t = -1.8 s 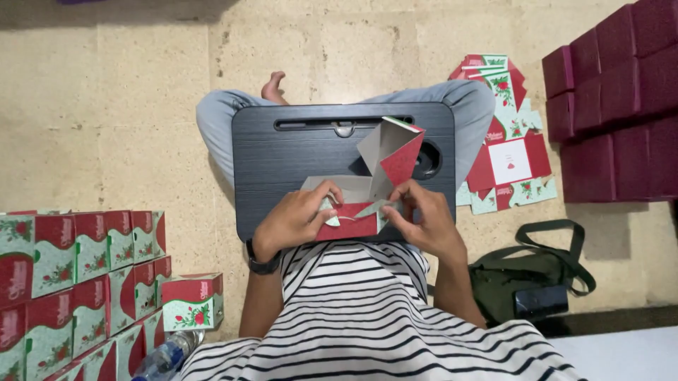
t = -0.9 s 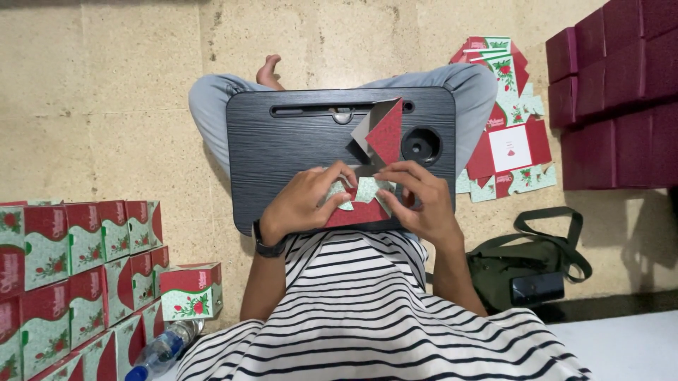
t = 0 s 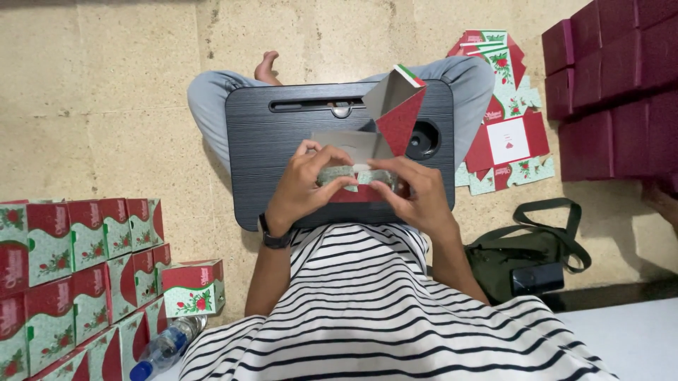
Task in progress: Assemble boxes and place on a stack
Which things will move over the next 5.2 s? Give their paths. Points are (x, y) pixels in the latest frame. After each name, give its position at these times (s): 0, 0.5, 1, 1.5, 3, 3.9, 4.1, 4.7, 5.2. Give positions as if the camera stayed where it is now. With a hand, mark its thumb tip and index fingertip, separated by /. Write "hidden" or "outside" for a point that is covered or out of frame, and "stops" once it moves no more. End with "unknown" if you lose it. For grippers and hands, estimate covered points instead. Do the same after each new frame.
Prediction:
red and green floral gift box: (360, 161) (357, 165) (359, 133) (359, 136) (353, 170) (354, 172) (355, 173) (346, 166) (345, 146)
left hand: (355, 182)/(351, 165) (342, 192)/(333, 157) (326, 172)/(331, 170) (333, 178)/(335, 170) (342, 178)/(325, 160) (337, 171)/(343, 163) (340, 174)/(346, 167) (273, 173)/(291, 153) (331, 183)/(307, 160)
right hand: (371, 182)/(369, 166) (369, 173)/(366, 167) (376, 170)/(371, 169) (367, 173)/(366, 171) (369, 184)/(366, 173) (373, 182)/(369, 173) (373, 183)/(369, 174) (381, 187)/(378, 193) (373, 165)/(368, 160)

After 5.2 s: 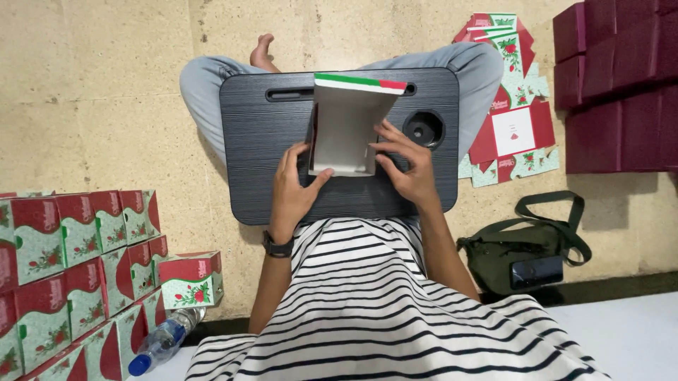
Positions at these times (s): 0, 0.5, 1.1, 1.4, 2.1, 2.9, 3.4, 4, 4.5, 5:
red and green floral gift box: (347, 132) (355, 143) (356, 142) (362, 139) (362, 136) (357, 134) (357, 133) (356, 132) (353, 140) (354, 158)
left hand: (332, 170)/(308, 146) (321, 152)/(317, 123) (318, 143)/(312, 107) (337, 148)/(333, 112) (341, 175)/(340, 139) (335, 172)/(338, 165) (332, 171)/(334, 167) (338, 173)/(323, 145) (358, 188)/(320, 115) (346, 214)/(314, 132)
right hand: (377, 153)/(371, 146) (401, 142)/(399, 120) (395, 142)/(414, 98) (389, 140)/(399, 103) (397, 175)/(395, 128) (382, 169)/(382, 148) (383, 166)/(384, 158) (384, 162)/(390, 141) (381, 153)/(388, 120) (376, 192)/(385, 138)

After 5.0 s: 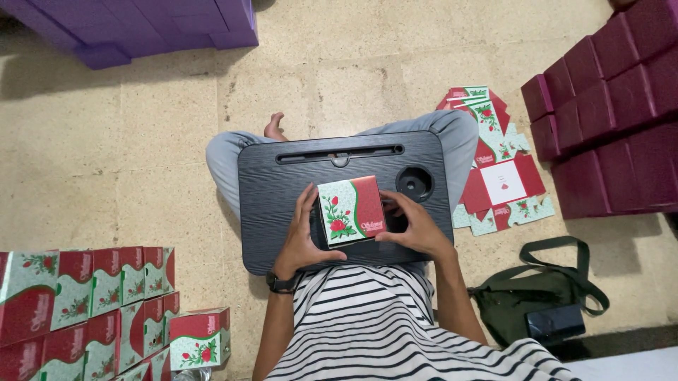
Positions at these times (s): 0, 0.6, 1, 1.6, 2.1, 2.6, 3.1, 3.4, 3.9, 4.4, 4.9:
red and green floral gift box: (352, 211) (352, 211) (352, 212) (349, 212) (350, 218) (352, 220) (357, 233) stops
left hand: (347, 262)/(316, 189) (349, 257)/(323, 190) (349, 263)/(324, 185) (341, 271)/(315, 190) (343, 263)/(327, 188) (340, 272)/(320, 188) (328, 234)/(328, 199) (335, 222)/(333, 196) (331, 217)/(332, 194) (333, 224)/(334, 203) (332, 237)/(337, 219)
right hand: (374, 241)/(379, 193) (372, 241)/(379, 193) (374, 250)/(376, 194) (363, 242)/(355, 202) (359, 256)/(344, 206) (367, 235)/(357, 219) (377, 215)/(381, 192) (388, 207)/(383, 187) (388, 210)/(382, 189) (390, 217)/(383, 197) (389, 229)/(382, 215)

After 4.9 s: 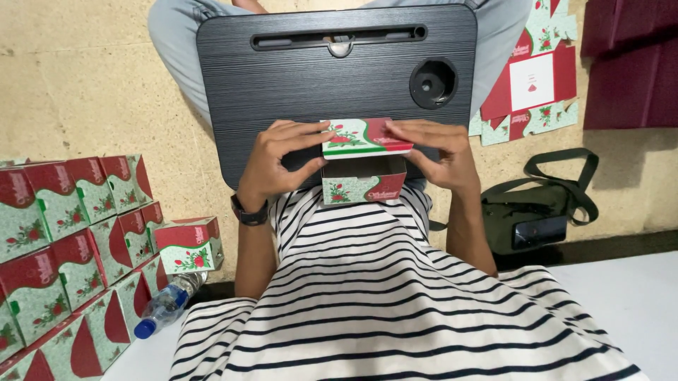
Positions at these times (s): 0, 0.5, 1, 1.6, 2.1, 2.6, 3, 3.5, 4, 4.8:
red and green floral gift box: (363, 159) (365, 168) (366, 171) (365, 172) (361, 166) (362, 169) (362, 171) (361, 173) (358, 172) (347, 172)
left hand: (326, 160)/(333, 136) (334, 193)/(337, 187) (339, 220)/(340, 199) (346, 214)/(345, 202) (348, 202)/(348, 132) (362, 210)/(397, 145) (358, 207)/(396, 149) (358, 175)/(379, 147) (355, 149)/(362, 145) (308, 177)/(307, 158)
right hand: (399, 151)/(391, 133) (411, 180)/(389, 165) (410, 186)/(398, 181) (411, 211)/(393, 177) (399, 211)/(391, 115) (394, 215)/(389, 114) (393, 213)/(391, 119) (393, 211)/(397, 148) (396, 210)/(399, 145) (377, 159)/(370, 136)

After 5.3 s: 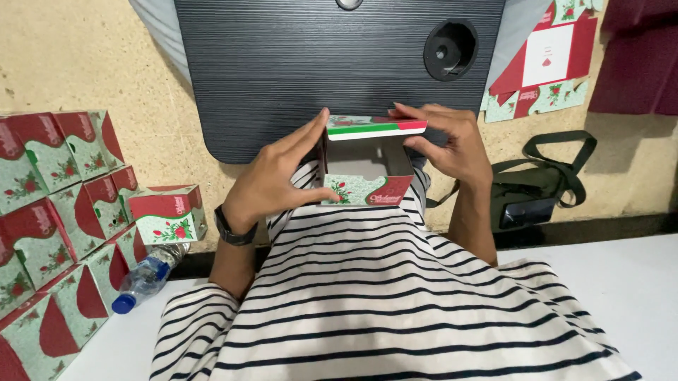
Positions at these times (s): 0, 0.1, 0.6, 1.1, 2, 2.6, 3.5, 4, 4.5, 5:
red and green floral gift box: (369, 161) (369, 159) (367, 159) (367, 160) (367, 157) (366, 157) (367, 153) (369, 154) (362, 169) (144, 135)
left hand: (340, 198)/(330, 112) (342, 195)/(333, 112) (334, 203)/(335, 124) (335, 202)/(334, 122) (332, 200)/(334, 138) (335, 197)/(335, 147) (337, 191)/(345, 171) (339, 190)/(330, 182) (368, 212)/(374, 140) (186, 160)/(129, 137)
right hand: (399, 138)/(393, 105) (403, 137)/(396, 103) (414, 134)/(403, 97) (412, 133)/(401, 99) (402, 165)/(390, 134) (410, 178)/(403, 168) (408, 189)/(404, 184) (409, 195)/(401, 192) (404, 208)/(394, 202) (422, 155)/(417, 125)

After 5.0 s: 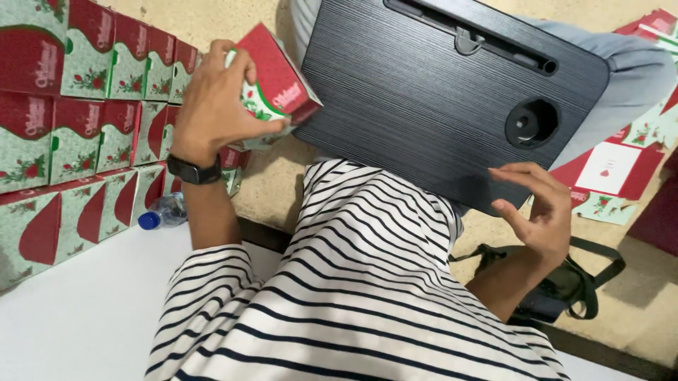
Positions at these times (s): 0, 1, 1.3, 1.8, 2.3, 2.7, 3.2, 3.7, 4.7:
red and green floral gift box: (269, 85) (196, 161) (193, 161) (190, 163) (188, 177) stops
black lap desk: (443, 102) (443, 102) (443, 102) (443, 102) (443, 102) (416, 100) (415, 109) (417, 109) (413, 105)
left hand: (282, 121)/(249, 83) (223, 181)/(207, 117) (222, 181)/(201, 124) (216, 186)/(209, 132) (246, 140)/(214, 89) (309, 59)/(292, 57) (298, 58)/(295, 75) (304, 58)/(301, 80) (308, 57)/(302, 80)
right hand: (490, 200)/(494, 173) (494, 171)/(500, 153) (487, 172)/(497, 151) (487, 173)/(497, 152) (511, 177)/(520, 162) (528, 170)/(535, 176) (530, 184)/(545, 189) (539, 182)/(542, 190) (569, 215)/(562, 222)

